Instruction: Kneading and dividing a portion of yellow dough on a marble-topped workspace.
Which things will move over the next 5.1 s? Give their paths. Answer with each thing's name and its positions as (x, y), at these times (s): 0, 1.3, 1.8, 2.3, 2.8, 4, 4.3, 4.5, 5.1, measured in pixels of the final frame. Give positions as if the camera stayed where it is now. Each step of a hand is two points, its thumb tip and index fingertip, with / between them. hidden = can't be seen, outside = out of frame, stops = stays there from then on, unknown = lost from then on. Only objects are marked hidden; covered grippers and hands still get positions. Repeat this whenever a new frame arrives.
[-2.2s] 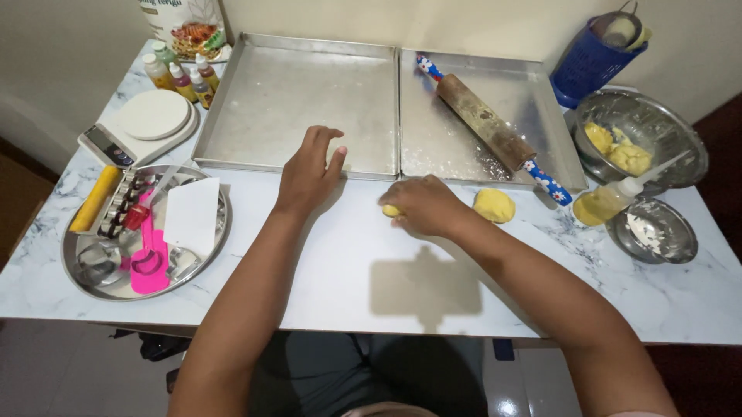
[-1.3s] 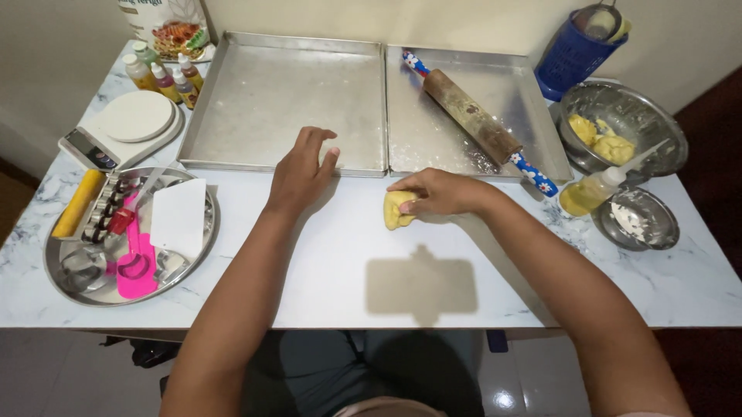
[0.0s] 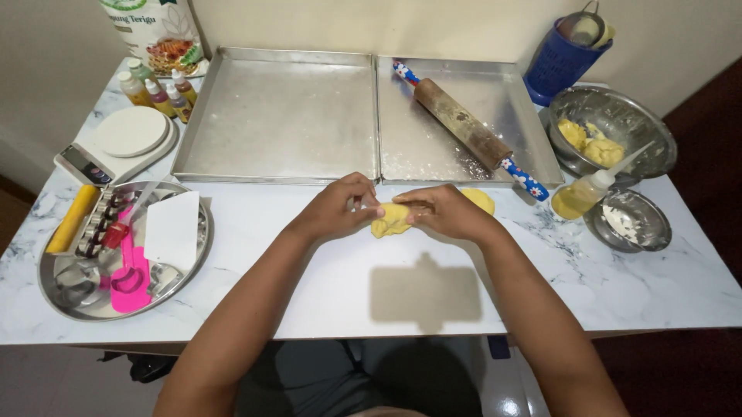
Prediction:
left hand: (382, 216)/(373, 208) (391, 235)/(375, 215) (393, 235)/(373, 216) (394, 236)/(374, 215) (394, 237)/(378, 214) (396, 233)/(378, 211) (395, 233)/(379, 212) (396, 230)/(379, 209) (392, 225)/(379, 209)
right hand: (410, 222)/(395, 198) (431, 185)/(397, 175) (435, 180)/(403, 175) (405, 201)/(386, 178) (402, 207)/(390, 177) (431, 219)/(410, 215) (420, 227)/(408, 221) (437, 211)/(415, 206) (413, 208)/(416, 221)

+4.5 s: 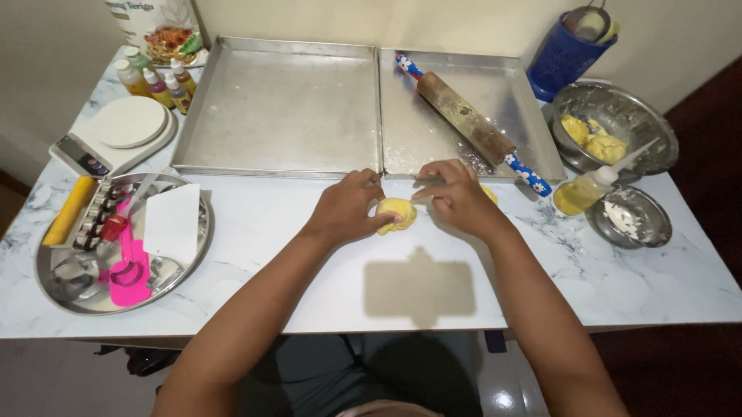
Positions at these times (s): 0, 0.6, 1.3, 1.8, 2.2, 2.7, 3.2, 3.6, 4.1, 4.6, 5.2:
yellow dough piece: (395, 214) (392, 214) (386, 214) (390, 211) (390, 213) (390, 213) (388, 219) (394, 244) (396, 224) (395, 210) (392, 217)
left hand: (398, 223)/(380, 202) (394, 219)/(380, 202) (390, 218)/(384, 200) (392, 211)/(389, 186) (389, 203)/(389, 181) (384, 197)/(384, 177) (365, 178)/(363, 163) (365, 178)/(362, 164) (362, 176)/(361, 161) (369, 191)/(369, 180) (388, 219)/(387, 216)
right hand: (439, 205)/(417, 199) (415, 201)/(418, 215) (402, 211)/(404, 207) (444, 157)/(439, 194) (439, 161)/(408, 179) (431, 173)/(413, 178) (386, 228)/(381, 201) (404, 235)/(389, 213) (394, 258)/(379, 218) (394, 217)/(392, 189) (397, 226)/(395, 214)

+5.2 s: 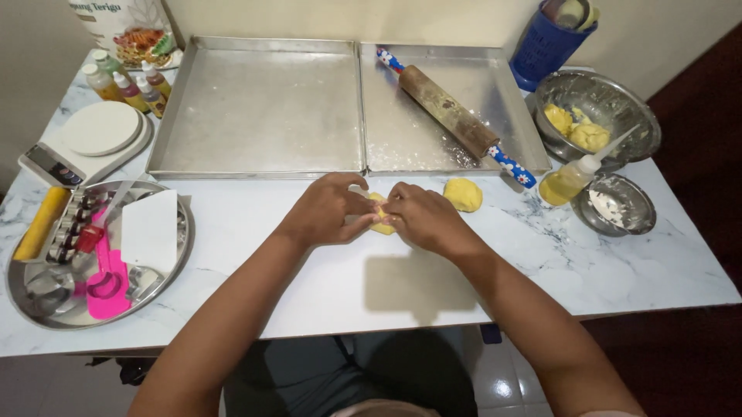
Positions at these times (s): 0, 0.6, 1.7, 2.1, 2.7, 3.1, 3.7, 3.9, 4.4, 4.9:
yellow dough piece: (381, 214) (386, 213) (386, 213) (386, 213) (389, 215) (355, 172) (341, 160) (342, 160) (369, 190) (381, 184)
left hand: (375, 217)/(375, 214) (369, 197)/(374, 187) (386, 177)/(389, 168) (387, 175)/(390, 167) (401, 234)/(409, 192) (371, 179)/(359, 155) (362, 163)/(343, 144) (363, 163)/(344, 146) (386, 203)/(380, 174) (383, 176)/(391, 171)
right hand: (386, 223)/(383, 212) (446, 214)/(438, 187) (612, 205)/(603, 194) (627, 192)/(623, 182) (467, 191)/(464, 182) (414, 184)/(408, 177) (403, 195)/(391, 185) (407, 195)/(396, 186) (417, 190)/(400, 180) (413, 176)/(405, 157)

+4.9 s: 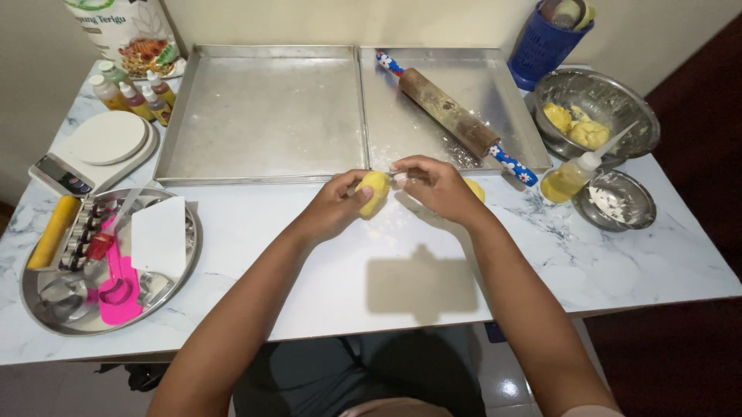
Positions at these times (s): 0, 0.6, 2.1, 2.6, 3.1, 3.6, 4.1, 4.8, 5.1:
yellow dough piece: (372, 193) (374, 206) (371, 213) (372, 215) (374, 213) (375, 212) (366, 215) stops
left hand: (372, 188)/(381, 182) (367, 222)/(361, 185) (334, 177)/(340, 173) (335, 177)/(342, 174) (335, 175)/(342, 174) (337, 174)/(341, 174) (338, 178)/(344, 177) (336, 182)/(344, 181) (338, 183)/(346, 183)
right hand: (403, 186)/(394, 167) (390, 208)/(384, 198) (380, 221)/(378, 215) (384, 212)/(374, 201) (380, 208)/(375, 194) (384, 198)/(376, 185) (363, 244)/(363, 201) (376, 225)/(379, 220) (371, 233)/(374, 219)

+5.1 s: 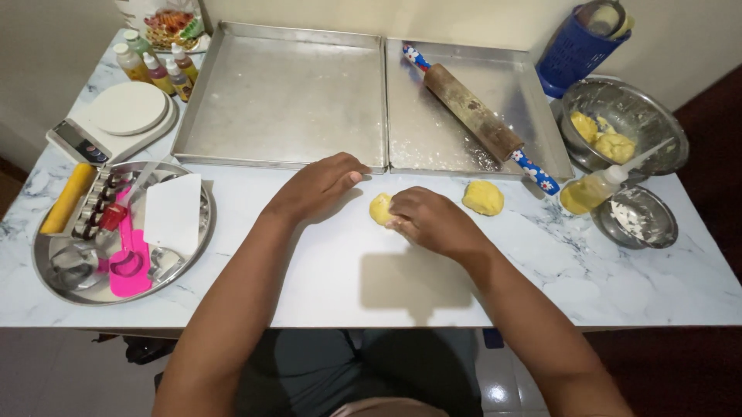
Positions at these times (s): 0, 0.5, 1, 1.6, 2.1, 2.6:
smaller yellow dough piece: (483, 197) (476, 198) (470, 198) (499, 181) (495, 192) (495, 192)
right hand: (389, 227)/(392, 213) (433, 193)/(443, 185) (456, 219)/(495, 167) (487, 199)/(501, 176) (501, 178)/(508, 177) (488, 147)/(529, 117)

